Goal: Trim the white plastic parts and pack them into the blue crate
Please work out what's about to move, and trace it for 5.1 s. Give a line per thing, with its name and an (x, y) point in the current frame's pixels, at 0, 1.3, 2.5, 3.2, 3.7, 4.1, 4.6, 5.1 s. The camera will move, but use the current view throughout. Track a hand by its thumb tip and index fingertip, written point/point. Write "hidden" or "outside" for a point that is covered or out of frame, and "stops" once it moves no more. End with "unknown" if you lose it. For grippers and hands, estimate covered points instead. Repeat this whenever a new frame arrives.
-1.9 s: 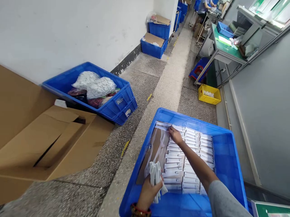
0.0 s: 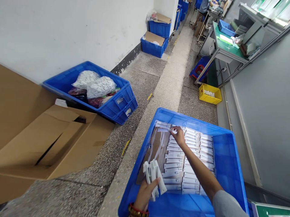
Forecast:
white plastic strip: hidden (162, 178) (158, 133) (161, 133) stops
white plastic strip: hidden hidden hidden hidden hidden hidden (162, 175) (162, 138)
right hand: (172, 130)/(171, 129) (167, 166)/(164, 165) (160, 135)/(161, 135) (166, 126)/(165, 125) (164, 134)/(164, 131) (161, 139)/(161, 137) (169, 163)/(169, 160) (167, 134)/(168, 142)

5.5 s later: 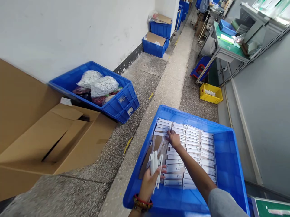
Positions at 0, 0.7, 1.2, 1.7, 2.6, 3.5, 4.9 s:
white plastic strip: hidden (173, 163) (159, 137) (157, 137) (161, 138) stops
white plastic strip: hidden hidden hidden hidden (167, 158) (159, 141) (159, 144)
right hand: (166, 137)/(167, 134) (176, 153)/(174, 152) (165, 140)/(163, 137) (160, 140)/(160, 139) (171, 149)/(172, 150) (166, 143)/(165, 143) (160, 148)/(161, 145)

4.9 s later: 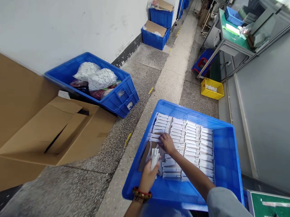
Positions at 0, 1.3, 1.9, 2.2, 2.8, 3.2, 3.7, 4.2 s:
bunch of white plastic strips: (155, 159) hidden (159, 159) (159, 159) (161, 160) (164, 162) (166, 164) (163, 166)
white plastic strip: (155, 140) (154, 147) (156, 145) stops
right hand: (159, 143)/(160, 140) (165, 150)/(163, 150) (163, 146)/(163, 146) (165, 158)/(162, 155) (158, 148)/(160, 149) (163, 151)/(163, 150) (161, 147)/(162, 145) (165, 118)/(163, 119)

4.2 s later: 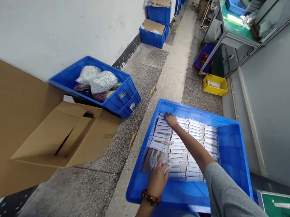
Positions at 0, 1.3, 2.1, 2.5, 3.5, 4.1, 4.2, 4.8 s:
right hand: (167, 118)/(165, 118) (165, 124)/(164, 120) (165, 119)/(165, 117) (163, 124)/(163, 121) (161, 143)/(160, 136) (162, 138)/(162, 134) (162, 139)/(162, 135) (161, 147)/(161, 143)

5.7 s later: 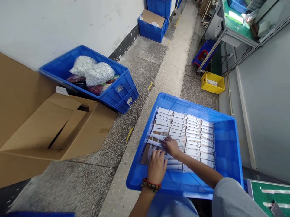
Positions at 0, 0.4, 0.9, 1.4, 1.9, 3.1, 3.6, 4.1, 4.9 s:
white plastic strip: (158, 137) (158, 137) (158, 137) (155, 136) (157, 131) hidden hidden hidden hidden
white plastic strip: (155, 143) (155, 144) (154, 144) (152, 145) (153, 135) hidden hidden hidden hidden
left hand: (164, 159)/(165, 155) (164, 160)/(166, 156) (163, 160)/(164, 150) (160, 157)/(162, 150) (157, 153)/(160, 148) unknown
right hand: (162, 145)/(162, 146) (163, 145)/(163, 146) (164, 146)/(164, 147) (157, 141)/(155, 138) (156, 140)/(155, 138) (206, 172)/(203, 168) unknown

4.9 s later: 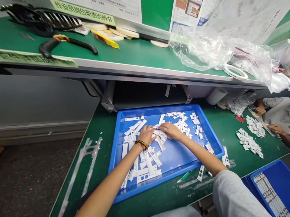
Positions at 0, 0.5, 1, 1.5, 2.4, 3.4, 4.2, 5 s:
small stack of white plastic parts: hidden hidden (167, 128) (166, 133) (184, 140) (169, 144) (176, 141) (175, 141)
left hand: (156, 137)/(157, 130) (160, 131)/(160, 128) (163, 129)/(163, 130) (164, 139)/(165, 136) (175, 122)/(175, 126) (166, 142)/(170, 135) (164, 127)/(170, 123) (163, 116)/(160, 120)
right hand: (166, 132)/(160, 128) (167, 126)/(172, 131) (169, 129)/(170, 130) (167, 137)/(165, 140) (185, 137)/(181, 142) (169, 149)/(166, 150) (173, 144)/(171, 144) (173, 142)/(172, 146)

